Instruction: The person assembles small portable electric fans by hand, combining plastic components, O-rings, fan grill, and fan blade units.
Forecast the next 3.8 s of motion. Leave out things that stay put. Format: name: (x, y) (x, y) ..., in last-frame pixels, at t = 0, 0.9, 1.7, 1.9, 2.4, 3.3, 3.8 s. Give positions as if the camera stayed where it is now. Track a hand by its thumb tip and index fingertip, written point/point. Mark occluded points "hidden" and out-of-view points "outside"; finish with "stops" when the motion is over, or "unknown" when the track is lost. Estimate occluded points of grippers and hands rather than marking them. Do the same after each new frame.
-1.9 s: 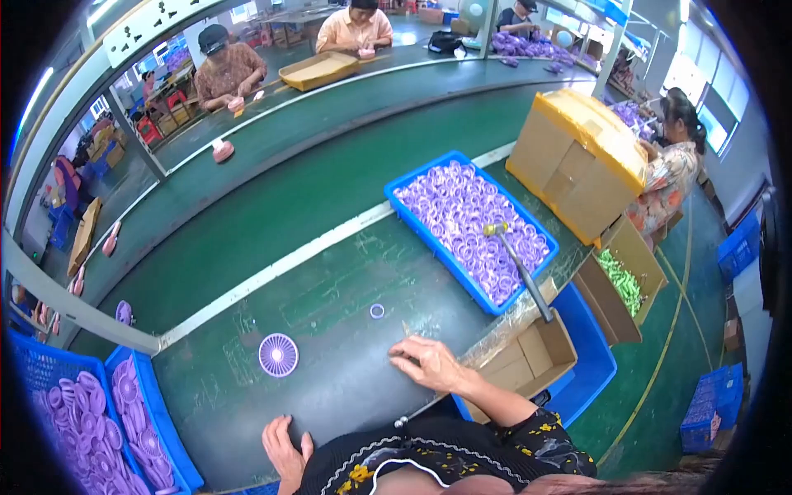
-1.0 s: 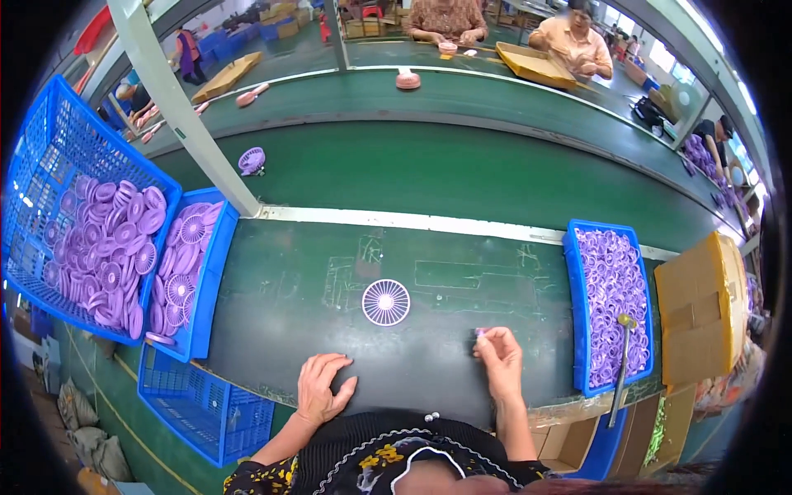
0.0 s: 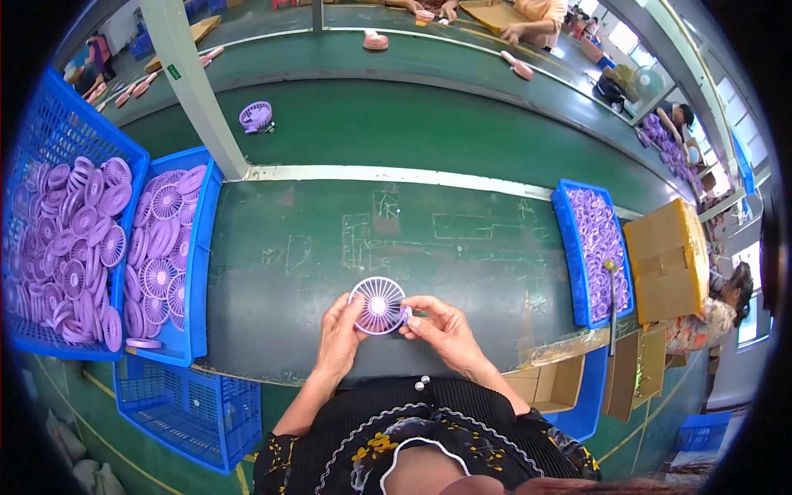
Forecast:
purple fan grill: (377, 306) (413, 312) (426, 312) (426, 310) (427, 327) (431, 326) (521, 212)
left hand: (359, 296)/(370, 293) (406, 315)/(411, 307) (421, 310)/(429, 304) (420, 307)/(426, 301) (414, 317)/(421, 315) (431, 327)/(429, 316) (415, 316)/(411, 290)
right hand: (408, 322)/(401, 302) (419, 321)/(421, 309) (428, 319)/(433, 306) (434, 315)/(436, 303) (432, 337)/(432, 324) (445, 324)/(429, 312) (521, 221)/(527, 214)

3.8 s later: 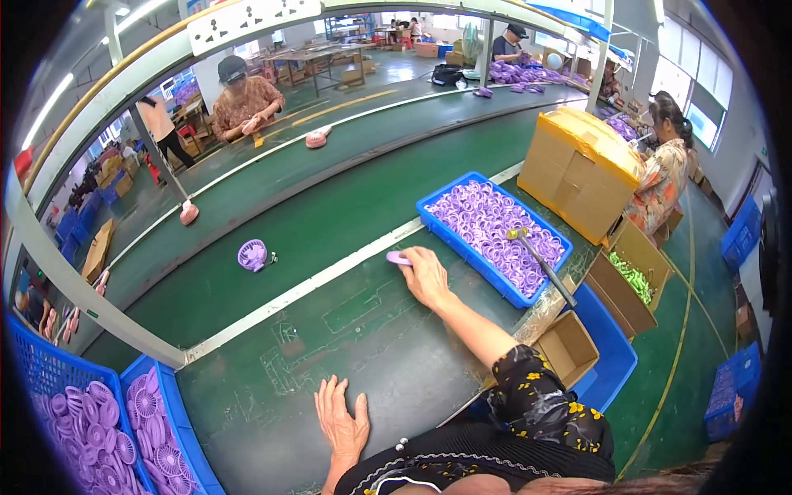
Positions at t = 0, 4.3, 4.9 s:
right hand: (402, 265)/(404, 255) (338, 335)/(336, 319) (338, 337)/(334, 319)

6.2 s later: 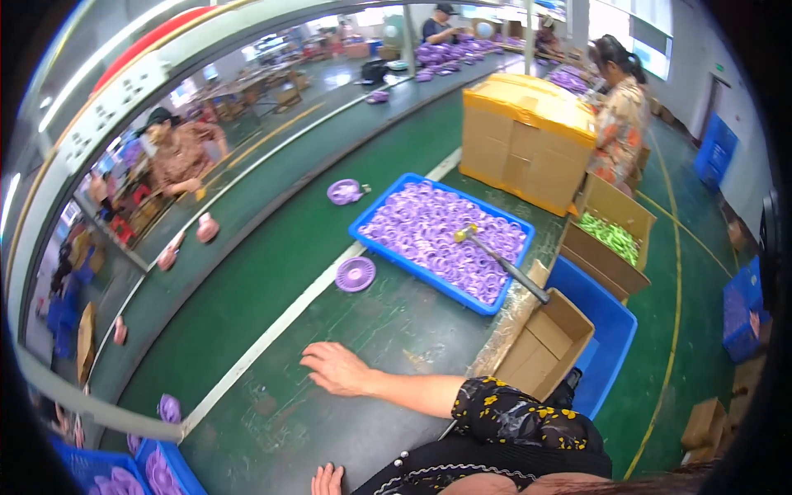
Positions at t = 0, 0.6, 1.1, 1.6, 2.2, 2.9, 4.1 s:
bunch of purple fan grills: hidden hidden hidden hidden hidden outside (256, 454)
left hand: (353, 488)/(335, 467) (215, 325)/(231, 321) (185, 251)/(181, 250) (258, 227)/(246, 216) (194, 490)/(166, 490) outside (166, 441)/(165, 461)
right hand: (313, 377)/(303, 362) (323, 362)/(312, 352) (337, 355)/(326, 340) (330, 351)/(319, 343) (329, 356)/(320, 348) stops

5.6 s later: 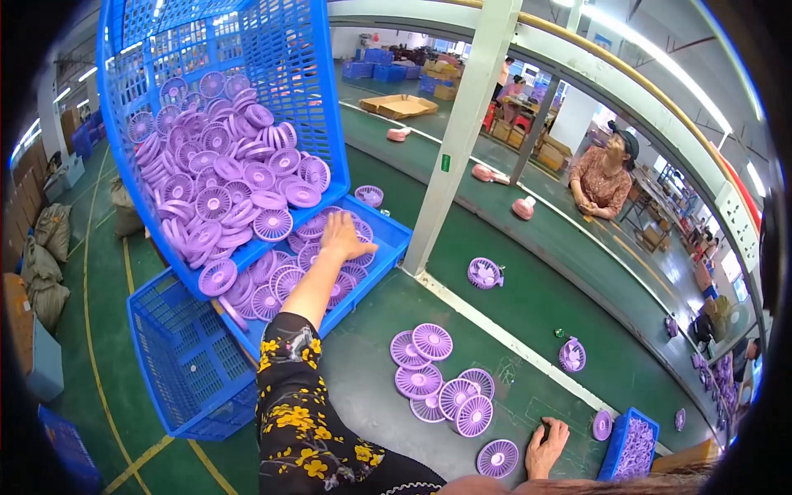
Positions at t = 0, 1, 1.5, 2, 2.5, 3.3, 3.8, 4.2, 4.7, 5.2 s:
bunch of purple fan grills: (346, 235) (369, 249) (396, 312) (369, 347) (369, 347) (369, 347) (369, 347) hidden hidden hidden
bunch of purple fan grills: hidden hidden hidden (312, 239) (318, 250) (333, 285) (401, 411) (400, 356) stops
left hand: (374, 251)/(346, 211) (382, 258)/(355, 223) (408, 313)/(392, 282) (353, 257)/(348, 230) (329, 262)/(320, 235) (334, 306)/(340, 274) (391, 429)/(411, 419) (399, 417)/(413, 368) (374, 247)/(344, 220) (369, 239)/(354, 232)

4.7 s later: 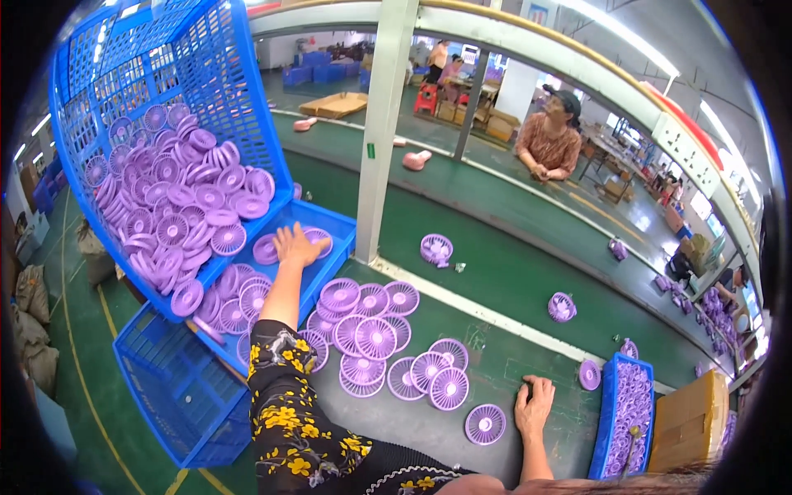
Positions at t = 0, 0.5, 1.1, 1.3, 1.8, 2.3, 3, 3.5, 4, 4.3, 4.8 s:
bunch of purple fan grills: (314, 243) (310, 230) (291, 232) (291, 235) (293, 231) (304, 218) (400, 347) stops
purple fan grill: hidden hidden hidden hidden (319, 250) (319, 250) (319, 250) (312, 248) (307, 246) (311, 244) (493, 422)
left hand: (325, 243)/(293, 223) (319, 235)/(304, 232) (303, 240)/(277, 230) (305, 235)/(260, 226) (312, 231)/(277, 215) (320, 228)/(301, 201) (412, 383)/(416, 361) (338, 248)/(322, 232) (315, 252)/(291, 234) (315, 247)/(301, 233) (473, 428)/(485, 426)

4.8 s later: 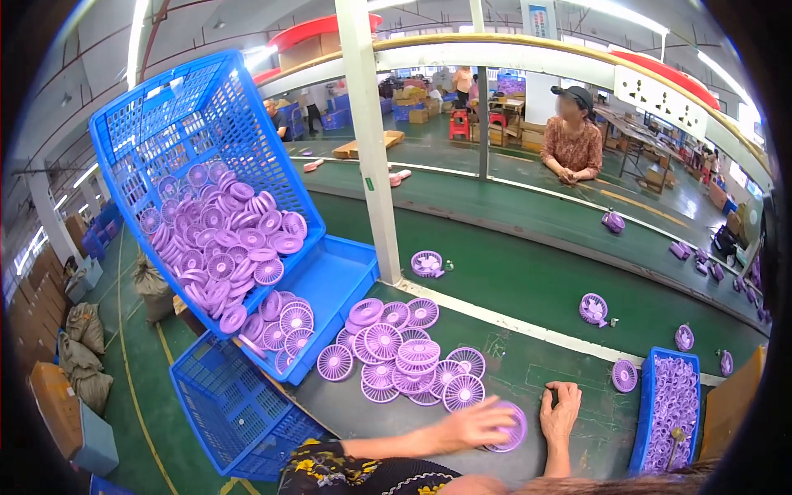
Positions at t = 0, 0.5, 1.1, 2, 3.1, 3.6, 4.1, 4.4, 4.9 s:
purple fan grill: (499, 417) (497, 406) (502, 404) (500, 404) (524, 399) (544, 403) stops
purple fan grill: (505, 426) (461, 397) stops
left hand: (489, 433)/(500, 431) (483, 419)/(499, 409) (500, 417)/(505, 412) (486, 416)/(498, 404) (514, 410)/(514, 398) (537, 412)/(541, 402) stops
right hand: (547, 393)/(549, 387) (543, 393)/(545, 387) (548, 385)/(551, 379) (540, 392)/(540, 385) (542, 401)/(543, 394) (541, 411)/(549, 402) stops

